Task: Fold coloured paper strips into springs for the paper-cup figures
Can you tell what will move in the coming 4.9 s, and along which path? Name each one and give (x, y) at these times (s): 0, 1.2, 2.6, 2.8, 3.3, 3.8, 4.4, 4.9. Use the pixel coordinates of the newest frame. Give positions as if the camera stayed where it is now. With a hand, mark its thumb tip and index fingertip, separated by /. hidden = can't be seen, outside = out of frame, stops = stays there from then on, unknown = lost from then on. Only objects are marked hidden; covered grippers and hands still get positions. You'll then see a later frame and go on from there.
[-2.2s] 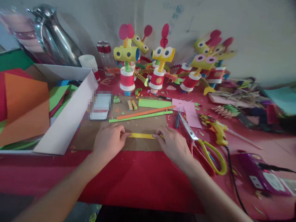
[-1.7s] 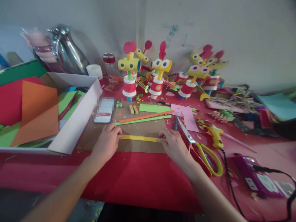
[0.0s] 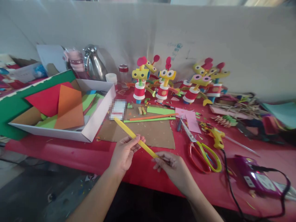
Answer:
long yellow paper strip: (138, 141) (141, 114) (145, 117) (144, 117) (146, 122) (146, 122) (153, 129) (152, 132)
left hand: (140, 137)/(138, 136) (149, 114)/(147, 115) (148, 114)/(148, 116) (146, 111)/(147, 115) (145, 112)/(144, 114) (144, 110)/(143, 113) (152, 117)/(151, 120) (146, 113)/(144, 115)
right hand: (155, 157)/(153, 160) (154, 125)/(153, 129) (153, 126)/(152, 132) (152, 127)/(152, 132) (150, 128)/(150, 134) (150, 128)/(150, 134) (150, 126)/(150, 135) (149, 128)/(147, 135)

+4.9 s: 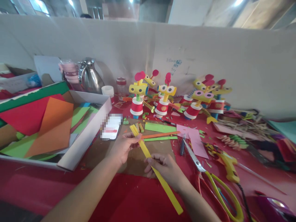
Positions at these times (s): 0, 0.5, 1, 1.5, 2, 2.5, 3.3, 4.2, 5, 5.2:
long yellow paper strip: (151, 162) (154, 166) (154, 173) (157, 176) (159, 176) (159, 174) (141, 163) stops
left hand: (144, 135)/(141, 136) (148, 138)/(144, 141) (149, 139)/(146, 141) (148, 137)/(146, 141) (148, 136)/(149, 142) (146, 136)/(144, 141) (117, 154)/(116, 150) (126, 169)/(138, 163) (144, 181)/(149, 163) (144, 181)/(148, 164)
right hand: (147, 157)/(145, 164) (147, 152)/(146, 160) (147, 153)/(145, 160) (146, 154)/(145, 159) (146, 154)/(145, 158) (146, 158)/(148, 162) (143, 167)/(141, 164) (144, 167)/(144, 157) (160, 167)/(157, 169) (160, 167)/(158, 169)

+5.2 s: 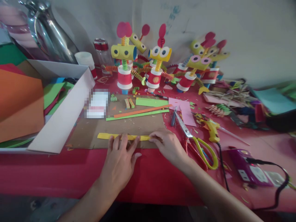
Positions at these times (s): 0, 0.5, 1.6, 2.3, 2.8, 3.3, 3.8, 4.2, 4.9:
long yellow paper strip: (133, 138) (133, 138) (135, 140) (134, 141) (134, 142) (117, 125) (123, 105) (128, 108) (124, 104)
left hand: (136, 152)/(139, 137) (139, 153)/(142, 137) (139, 151)/(145, 138) (138, 151)/(141, 136) (138, 153)/(137, 137) (135, 135)/(133, 132) (135, 114)/(134, 114) (137, 114)/(135, 115) (137, 116)/(135, 109)
right hand: (151, 138)/(149, 140) (154, 137)/(154, 138) (161, 143)/(157, 145) (155, 144)/(159, 145) (159, 149)/(157, 147) (148, 138)/(148, 140) (138, 122)/(135, 126) (138, 125)/(138, 129) (138, 127)/(139, 128)

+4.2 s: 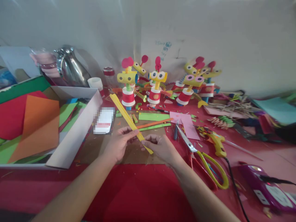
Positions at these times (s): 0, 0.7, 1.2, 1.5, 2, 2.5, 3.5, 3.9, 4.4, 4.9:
long yellow paper strip: (132, 125) (129, 121) (129, 121) (130, 122) (129, 123) (131, 127) (134, 132) (136, 136) (140, 140) (142, 146)

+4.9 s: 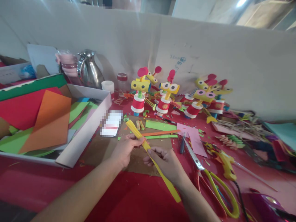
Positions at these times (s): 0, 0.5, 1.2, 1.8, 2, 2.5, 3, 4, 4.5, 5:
long yellow paper strip: (150, 155) (152, 158) (155, 163) (150, 158) (152, 160) (162, 180) (158, 185) (146, 159) (143, 158) (145, 158)
left hand: (147, 138)/(146, 140) (147, 137)/(145, 139) (139, 130)/(136, 133) (135, 128)/(133, 130) (134, 128)/(131, 129) (144, 138)/(144, 140) (157, 139)/(159, 140) unknown
right hand: (148, 149)/(145, 156) (147, 149)/(146, 156) (146, 150)/(146, 158) (144, 154)/(147, 159) (148, 160)/(150, 166) (163, 186)/(164, 193) (157, 201)/(159, 179) (168, 168)/(163, 157) (167, 166)/(166, 152) unknown

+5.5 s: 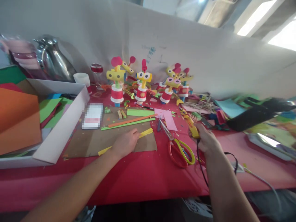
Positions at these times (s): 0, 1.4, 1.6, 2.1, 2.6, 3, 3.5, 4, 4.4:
long yellow paper strip: (127, 141) (126, 141) (126, 141) (126, 141) (126, 141) (126, 142) (125, 140) (122, 139) (136, 135)
yellow hot glue gun: (192, 128) (165, 132) (165, 132) (159, 134) (166, 131) (193, 123) (190, 130) stops
left hand: (138, 137)/(141, 137) (137, 136)/(141, 136) (137, 135)/(141, 136) (138, 136)/(139, 137) (137, 135)/(140, 137) (137, 135)/(138, 136) (133, 133)/(134, 135) (131, 133)/(133, 134) (134, 125)/(132, 125)
right hand: (192, 122)/(192, 128) (164, 136)/(167, 135) (163, 136)/(166, 135) (158, 140)/(160, 137) (165, 137)/(168, 134) (186, 123)/(186, 129) (157, 127)/(155, 122) (144, 129)/(143, 130) (139, 125)/(137, 127)

